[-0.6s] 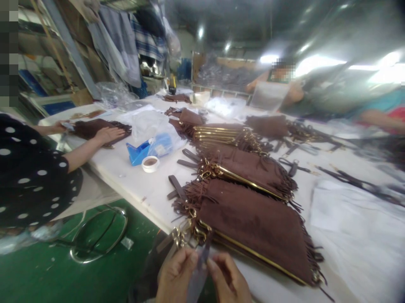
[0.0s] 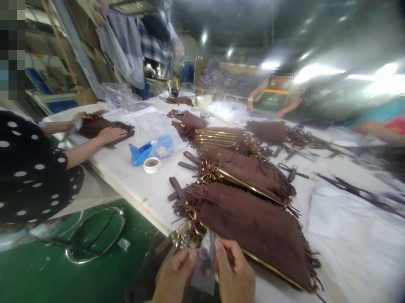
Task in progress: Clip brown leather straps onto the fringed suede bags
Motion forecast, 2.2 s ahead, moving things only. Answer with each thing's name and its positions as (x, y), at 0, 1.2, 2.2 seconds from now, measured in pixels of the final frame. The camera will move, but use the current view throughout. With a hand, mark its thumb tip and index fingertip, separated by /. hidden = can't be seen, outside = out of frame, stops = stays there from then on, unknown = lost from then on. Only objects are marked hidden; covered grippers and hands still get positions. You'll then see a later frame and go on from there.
short clear plastic sleeve: (205, 265) (199, 280) (205, 276)
brown fringed suede bag: (254, 227) (251, 235) (253, 236)
left hand: (198, 251)/(205, 258) (201, 262)/(194, 267) (207, 254)/(203, 259)
right hand: (218, 242)/(216, 249) (204, 267)/(200, 281) (215, 261)/(209, 263)

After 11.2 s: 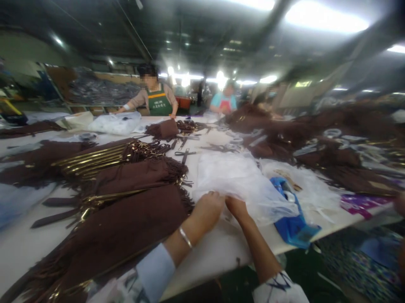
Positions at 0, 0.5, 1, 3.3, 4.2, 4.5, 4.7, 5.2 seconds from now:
left hand: (214, 207)/(219, 205) (213, 202)/(208, 198) (214, 207)/(212, 211) outside outside outside outside outside

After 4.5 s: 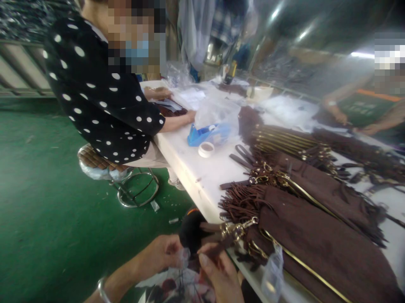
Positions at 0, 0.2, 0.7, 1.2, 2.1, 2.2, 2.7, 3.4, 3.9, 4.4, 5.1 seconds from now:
long clear plastic sleeve: (182, 265) (182, 269) (185, 273) (188, 274) (186, 282) (188, 281) (195, 257) (217, 250) (227, 260) (239, 258) (220, 251)
brown leather strap with gold clasp: (213, 252) (208, 255) (212, 253) (211, 252) (220, 250) (220, 250) (216, 243) (222, 242) (232, 249) (242, 253) (227, 248)
left hand: (182, 265)/(183, 257) (180, 267)/(183, 260) (184, 272)/(183, 263) (184, 276)/(183, 267) (200, 265)/(198, 263) (204, 264)/(201, 263) (200, 248)/(198, 252) (221, 235)/(220, 239) (233, 230)/(233, 226) (253, 232)/(244, 228) (246, 237)/(241, 236)
right hand: (204, 254)/(203, 254) (204, 258)/(202, 256) (204, 254)/(204, 251) (204, 252)/(204, 249) (210, 254)/(208, 249) (211, 255)/(208, 251) (233, 237)/(231, 237) (228, 248)/(219, 252) (249, 247)/(237, 253) (267, 239)/(258, 242) (266, 246)/(260, 227)

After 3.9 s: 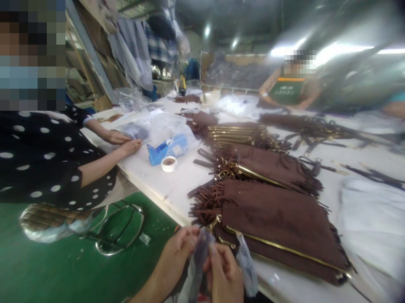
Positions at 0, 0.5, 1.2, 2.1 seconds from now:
long clear plastic sleeve: (196, 269) (205, 262) (184, 265) (199, 264)
brown leather strap with gold clasp: (201, 255) (207, 255) (192, 257) (204, 257)
left hand: (197, 236)/(201, 231) (212, 230)/(209, 229) (208, 238)/(205, 239) (214, 233)/(212, 237)
right hand: (212, 246)/(208, 256) (223, 231)/(221, 238) (226, 239)/(217, 222) (222, 249)/(216, 230)

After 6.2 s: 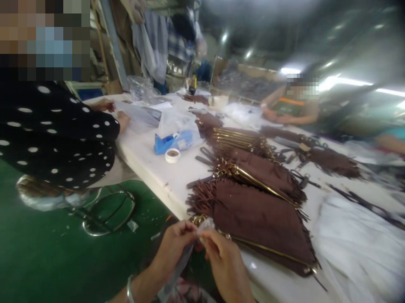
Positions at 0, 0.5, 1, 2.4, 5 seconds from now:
left hand: (200, 233)/(198, 235) (198, 238)/(198, 236) (201, 243)/(198, 240) (199, 233)/(197, 241) unknown
right hand: (206, 240)/(196, 239) (203, 239)/(195, 240) (208, 241)/(204, 219) (210, 252)/(199, 240) unknown

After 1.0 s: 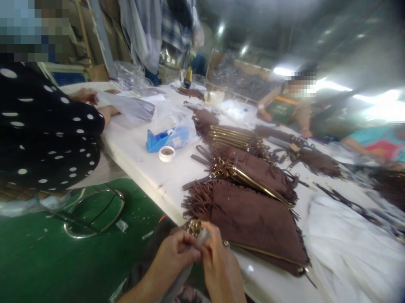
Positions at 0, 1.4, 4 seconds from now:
left hand: (200, 252)/(197, 247) (198, 240)/(195, 248) unknown
right hand: (207, 248)/(203, 224) (209, 259)/(198, 247) unknown

